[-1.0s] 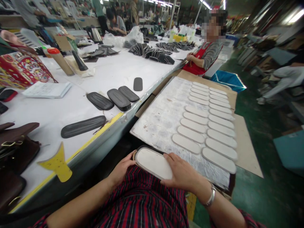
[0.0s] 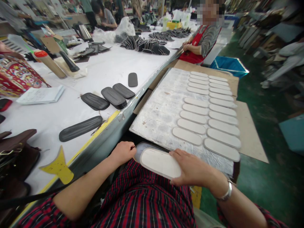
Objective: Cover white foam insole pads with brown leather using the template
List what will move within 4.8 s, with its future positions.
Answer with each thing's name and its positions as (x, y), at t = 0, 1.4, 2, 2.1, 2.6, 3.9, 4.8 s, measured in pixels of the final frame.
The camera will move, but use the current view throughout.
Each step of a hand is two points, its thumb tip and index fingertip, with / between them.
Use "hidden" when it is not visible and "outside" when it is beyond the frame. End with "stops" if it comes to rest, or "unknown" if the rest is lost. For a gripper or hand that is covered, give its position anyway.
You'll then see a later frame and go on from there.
white oval foam pad: (161, 163) (208, 161) (196, 165) (196, 169) (193, 175) (154, 157) (154, 160)
left hand: (135, 149)/(135, 153) (136, 147)/(133, 153) (136, 144)/(136, 154) (135, 145)/(136, 154) (137, 146)/(134, 153) (139, 154)/(134, 155) (138, 155)/(135, 154)
right hand: (174, 184)/(169, 157) (230, 181)/(201, 163) (222, 191)/(194, 164) (222, 196)/(193, 167) (213, 195)/(187, 167) (165, 175)/(163, 152) (164, 179)/(162, 152)

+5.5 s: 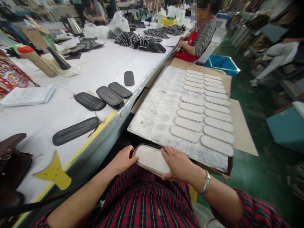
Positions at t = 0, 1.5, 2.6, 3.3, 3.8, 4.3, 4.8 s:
white oval foam pad: (153, 159) (158, 157) (158, 161) (158, 159) (160, 162) (163, 168) (157, 161)
oval template with brown leather rim: (153, 161) (158, 159) (158, 163) (158, 160) (160, 163) (162, 169) (157, 162)
left hand: (137, 157)/(135, 153) (165, 182)/(178, 165) (131, 147)/(132, 147) (139, 148)/(137, 141) (169, 154)/(174, 147) (170, 161)/(175, 160) (140, 145)/(140, 142)
right hand: (165, 180)/(161, 152) (189, 170)/(188, 174) (180, 167)/(183, 172) (180, 166)/(185, 170) (180, 155)/(176, 156) (180, 169)/(178, 166) (155, 151)/(154, 145)

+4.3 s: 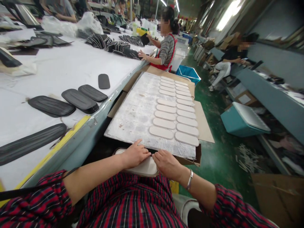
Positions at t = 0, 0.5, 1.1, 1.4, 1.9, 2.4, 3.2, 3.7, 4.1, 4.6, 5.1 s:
white oval foam pad: (141, 166) (135, 160) (134, 161) (135, 160) (136, 162) (134, 161) (134, 158) (134, 159) (132, 159) (132, 158) (128, 157)
oval template with brown leather rim: (140, 167) (135, 161) (134, 162) (135, 161) (136, 163) (134, 162) (134, 160) (134, 160) (133, 160) (132, 160) (128, 159)
left hand: (147, 158)/(152, 157) (117, 147)/(117, 145) (117, 148)/(116, 151) (128, 147)/(132, 137) (132, 153)/(139, 152) (118, 153)/(124, 146) (120, 177)/(124, 166) (121, 171)/(124, 168) (120, 169)/(124, 167) (120, 169)/(124, 166) (116, 166)/(107, 148)
right hand: (155, 163)/(154, 161) (132, 151)/(131, 145) (134, 153)/(134, 148) (136, 145)/(132, 144) (140, 148)/(137, 151) (124, 145)/(119, 148) (134, 176)/(134, 172) (133, 171)/(135, 172) (135, 171)/(136, 170) (135, 167)/(138, 167) (136, 165)/(137, 162)

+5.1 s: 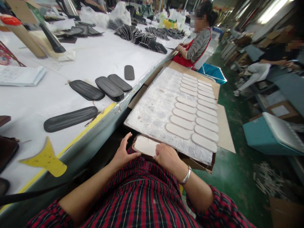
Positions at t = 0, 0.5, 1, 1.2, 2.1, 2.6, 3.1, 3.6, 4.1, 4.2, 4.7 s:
white oval foam pad: (149, 147) (153, 149) (157, 149) (157, 149) (150, 147) (144, 146) (159, 156) (155, 148) stops
yellow plastic scraper: (47, 159) (47, 159) (47, 159) (47, 159) (47, 159) (47, 159) (128, 148) (191, 168) (178, 158) stops
oval template with brown leather rim: (149, 148) (153, 150) (157, 151) (157, 151) (150, 149) (143, 148) (159, 159) (154, 149) stops
left hand: (139, 153)/(132, 135) (141, 151)/(135, 135) (163, 167)/(164, 163) (164, 162)/(163, 164) (145, 155)/(135, 139) (84, 173)/(71, 152) (127, 183)/(140, 186) (168, 169)/(170, 145) (169, 164)/(171, 145) (170, 167)/(173, 143) (171, 170)/(175, 144)
right hand: (157, 156)/(158, 153) (162, 153)/(163, 151) (173, 168)/(169, 168) (171, 164)/(170, 164) (151, 157)/(153, 134) (138, 152)/(140, 133) (137, 175)/(132, 164) (196, 167)/(193, 172) (183, 150)/(183, 157) (183, 148)/(182, 155) (181, 146)/(181, 152)

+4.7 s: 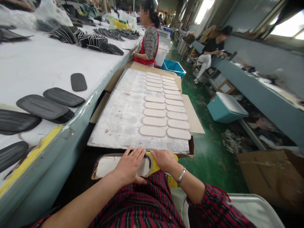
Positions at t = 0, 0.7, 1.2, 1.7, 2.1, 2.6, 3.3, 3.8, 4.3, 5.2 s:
white oval foam pad: (123, 167) (123, 170) (121, 168) (122, 165) (120, 169) (122, 169) (125, 172) (123, 172) (120, 176) (119, 171)
yellow plastic scraper: (155, 163) (157, 173) (154, 172) (152, 165) (149, 161) (136, 154) (115, 154) (131, 156) (141, 202) (90, 204)
oval template with brown leather rim: (122, 168) (123, 172) (121, 170) (121, 167) (119, 171) (122, 171) (125, 174) (123, 174) (120, 180) (119, 175)
left hand: (146, 185)/(146, 151) (142, 193)/(146, 153) (147, 188)/(147, 152) (146, 179)/(146, 149) (146, 181)/(145, 149) (81, 164)/(99, 155) (91, 164)/(102, 160) (94, 163)/(105, 156) (97, 172)/(105, 161) (84, 158)/(104, 153)
right hand: (151, 152)/(155, 157) (157, 163)/(160, 168) (154, 162)/(156, 168) (152, 156)/(154, 160) (147, 153)/(151, 154) (127, 147)/(136, 150) (97, 157)/(109, 153) (117, 151)/(128, 152) (139, 198)/(135, 188) (88, 196)/(86, 202)

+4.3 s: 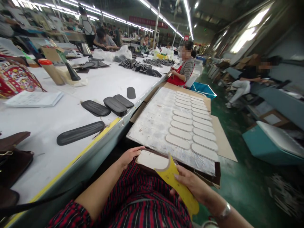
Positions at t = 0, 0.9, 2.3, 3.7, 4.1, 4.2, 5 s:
white oval foam pad: (156, 161) (161, 160) (156, 158) (162, 159) stops
yellow plastic scraper: (175, 181) (134, 173) (166, 185) (45, 163) (53, 160) stops
long dark brown oval leather piece: (81, 133) (81, 133) (81, 133) (81, 133) (86, 132) (85, 125) (161, 165)
left hand: (142, 152)/(145, 148) (136, 139)/(146, 142) (143, 162)/(143, 147) (73, 143)/(72, 133) (99, 125)/(97, 127) (93, 119)/(92, 122) (140, 151)/(138, 158)
right hand: (176, 175)/(169, 171) (135, 165)/(131, 170) (167, 181)/(169, 192) (121, 182)/(123, 177) (131, 185)/(131, 182) (133, 184)/(131, 182) (175, 168)/(174, 175)

